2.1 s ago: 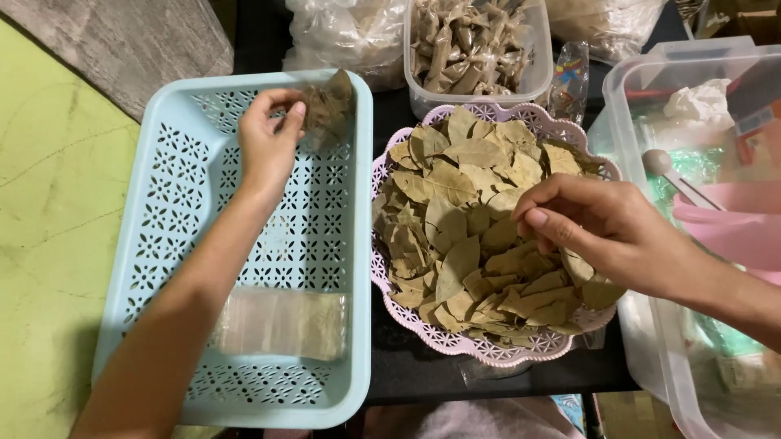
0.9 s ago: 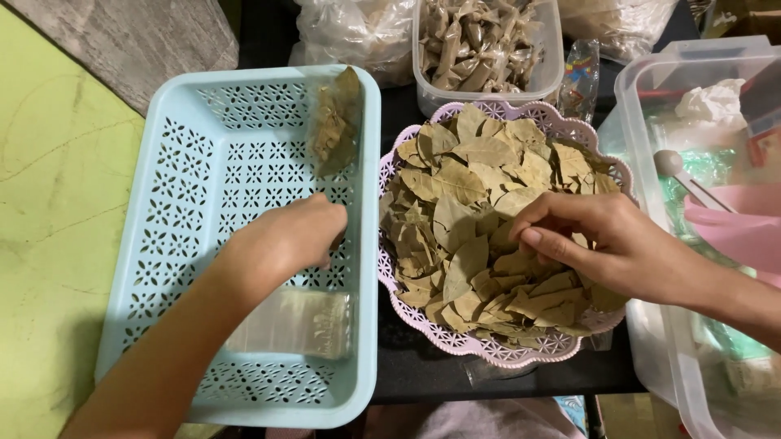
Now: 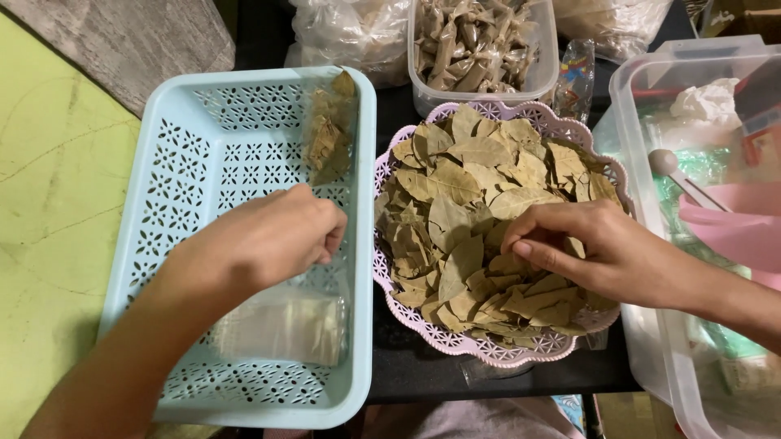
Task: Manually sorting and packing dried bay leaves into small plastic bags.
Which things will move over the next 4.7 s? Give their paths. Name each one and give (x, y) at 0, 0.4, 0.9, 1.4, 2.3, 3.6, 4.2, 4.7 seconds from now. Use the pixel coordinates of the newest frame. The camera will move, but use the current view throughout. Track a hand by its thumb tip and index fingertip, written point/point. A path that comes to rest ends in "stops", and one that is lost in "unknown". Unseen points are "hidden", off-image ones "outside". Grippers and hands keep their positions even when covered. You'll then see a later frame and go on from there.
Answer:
small clear plastic bag: (311, 283) (425, 266) (511, 270) (502, 283) (507, 293) (499, 296) (497, 294) (494, 281)
left hand: (308, 254)/(320, 271) (426, 241)/(441, 256) (477, 292)/(484, 308) (494, 297)/(498, 245) (494, 301)/(504, 265) (487, 300)/(482, 288) (490, 297)/(490, 282) (492, 294)/(492, 285)
right hand: (518, 251)/(502, 251) (514, 265)/(490, 254) (534, 260)/(498, 194) (517, 283)/(509, 276) (519, 286)/(506, 246) (536, 290)/(515, 262) (519, 291)/(514, 281) (511, 222)/(507, 223)

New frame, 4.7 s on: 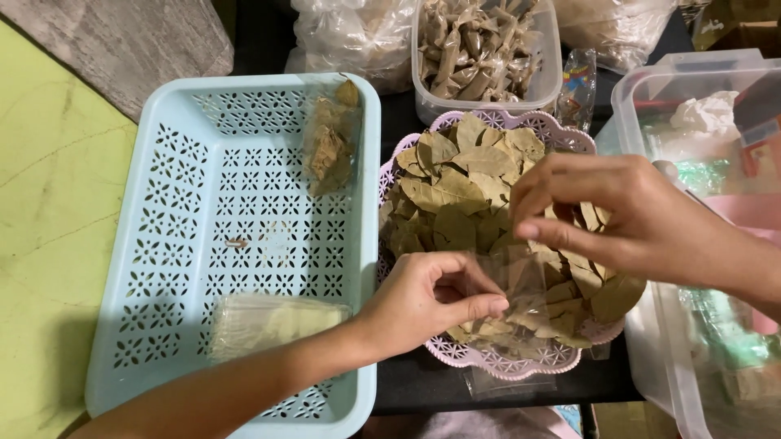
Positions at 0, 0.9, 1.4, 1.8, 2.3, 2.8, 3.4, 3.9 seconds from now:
yellowish dried bay leaf: (459, 190) (460, 189) (521, 197) (543, 197) (512, 253) (497, 295) (477, 311) (478, 312)
left hand: (501, 310)/(500, 300) (508, 313)/(504, 303) (504, 312)/(501, 302) (504, 314)/(500, 304) (495, 300)/(490, 299) (492, 292)/(496, 286) (493, 294)/(502, 274) (497, 299)/(505, 281)
right hand: (523, 239)/(517, 239) (463, 184)/(444, 155) (551, 217)/(535, 125) (571, 212)/(589, 99) (543, 239)/(538, 192) (538, 250)/(517, 253) (572, 200)/(543, 189) (532, 266)/(503, 181)

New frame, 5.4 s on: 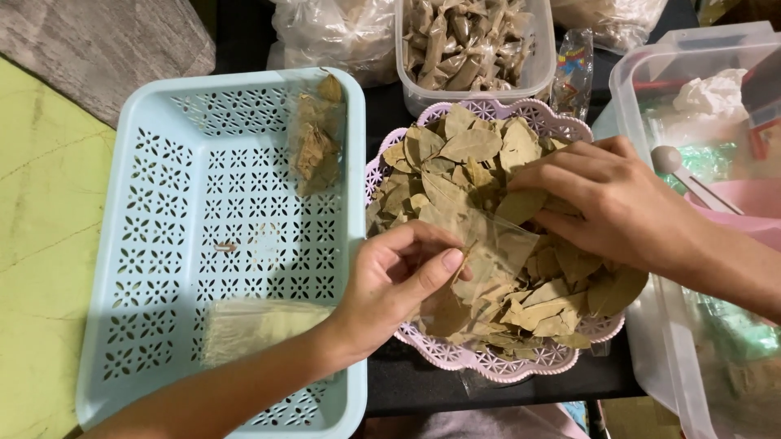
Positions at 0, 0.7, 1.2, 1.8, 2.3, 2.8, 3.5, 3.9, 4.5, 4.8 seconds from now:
small clear plastic bag: (473, 271) (474, 273) (480, 278) (484, 288) (482, 286) (480, 291) (482, 294) (482, 301) stops
yellowish dried bay leaf: (448, 299) (447, 301) (453, 307) (459, 311) (457, 311) (458, 314) stops
broad pale dried bay leaf: hidden hidden hidden (557, 178) (541, 200) (536, 223) (531, 224) (519, 253) (531, 228) (528, 236)
left hand: (453, 268)/(461, 251) (454, 267)/(462, 248) (463, 278)/(468, 263) (478, 289)/(478, 272) (478, 289)/(478, 270) (479, 293)/(477, 273) (480, 294)/(481, 275) stops
right hand: (536, 217)/(515, 181) (554, 183)/(546, 174) (570, 215)/(526, 194) (576, 199)/(569, 127) (567, 213)/(564, 156) (561, 233)/(559, 185) (558, 243)/(566, 190) (539, 272)/(535, 221) (559, 249)/(567, 191) (555, 258)/(566, 211)

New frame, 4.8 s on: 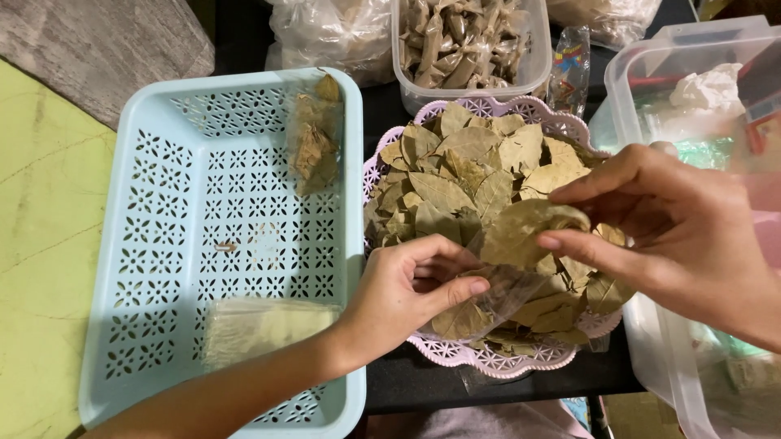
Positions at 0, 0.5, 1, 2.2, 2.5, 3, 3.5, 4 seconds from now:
small clear plastic bag: (484, 295) (475, 298) (470, 287) (478, 284) (477, 284) (481, 279) (475, 294) (477, 280)
broad pale dried bay leaf: (525, 232) (504, 262) (499, 250) (494, 269) (490, 271) (489, 270) (477, 292) (474, 292)
left hand: (481, 292)/(479, 275) (473, 286)/(474, 267) (463, 262)/(470, 248) (461, 281)/(482, 223) (461, 282)/(483, 224) (462, 308)/(479, 218) (457, 290)/(487, 225) (455, 278)/(478, 228)
right hand: (552, 254)/(563, 207) (526, 274)/(496, 229) (537, 250)/(527, 212) (532, 253)/(510, 237) (527, 255)/(501, 241) (534, 258)/(510, 246) (516, 299)/(499, 284) (514, 285)/(508, 271)

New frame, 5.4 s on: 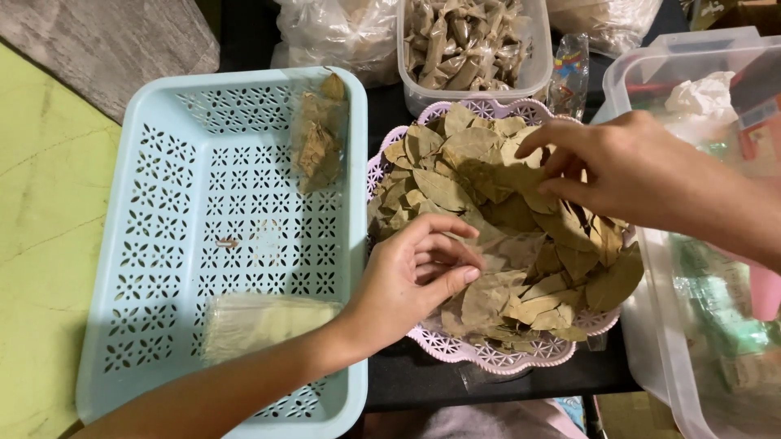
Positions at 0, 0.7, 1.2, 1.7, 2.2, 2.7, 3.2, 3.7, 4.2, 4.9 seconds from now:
small clear plastic bag: (491, 283) (484, 275) (483, 272) (482, 273) (479, 273) (479, 272) (478, 273) (478, 275) (478, 280) (472, 284)
long brownish dried bay leaf: (522, 180) (502, 145) (541, 174) (514, 196) (529, 177) (545, 181) (538, 175) (545, 177) (502, 229) (470, 245)
right hand: (548, 192)/(526, 154) (542, 136)/(517, 119) (587, 147)/(568, 121) (524, 197)/(506, 172) (562, 154)/(542, 121) (574, 160)/(551, 132) (577, 146)/(562, 117) (583, 143)/(562, 128) (525, 217)/(516, 191) (502, 250)/(488, 230)

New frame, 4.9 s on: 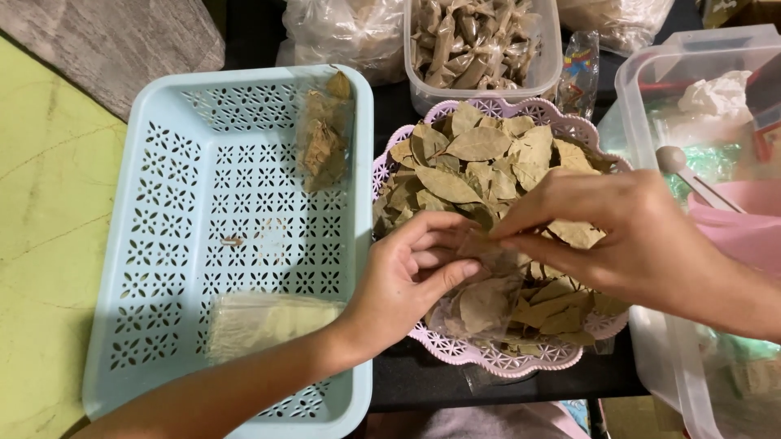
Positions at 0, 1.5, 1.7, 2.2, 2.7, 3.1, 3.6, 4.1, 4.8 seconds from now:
small clear plastic bag: (478, 287) (487, 283) (489, 281) (494, 276) (497, 273) (498, 273) (497, 274) (497, 274) (484, 261)
long brownish dried bay leaf: (477, 248) (469, 250) (468, 254) (470, 257) (472, 257) (472, 257) (472, 258) (471, 258) (460, 243)
small olive dried bay leaf: hidden hidden hidden (533, 189) (542, 161) (550, 195) hidden hidden hidden
left hand: (473, 272)/(469, 228) (475, 269)/(478, 224) (475, 272)/(478, 229) (478, 273)/(488, 236) (480, 275)/(490, 239) (479, 276)/(488, 240) (480, 275)/(489, 239) (479, 275)/(488, 241) (470, 257)/(472, 226)
right hand: (509, 253)/(495, 233) (510, 237)/(476, 233) (543, 201)/(500, 199) (547, 228)/(521, 166) (565, 175)/(551, 139) (564, 222)/(536, 174) (553, 224)/(539, 189) (553, 228)/(525, 187) (551, 267)/(529, 239)

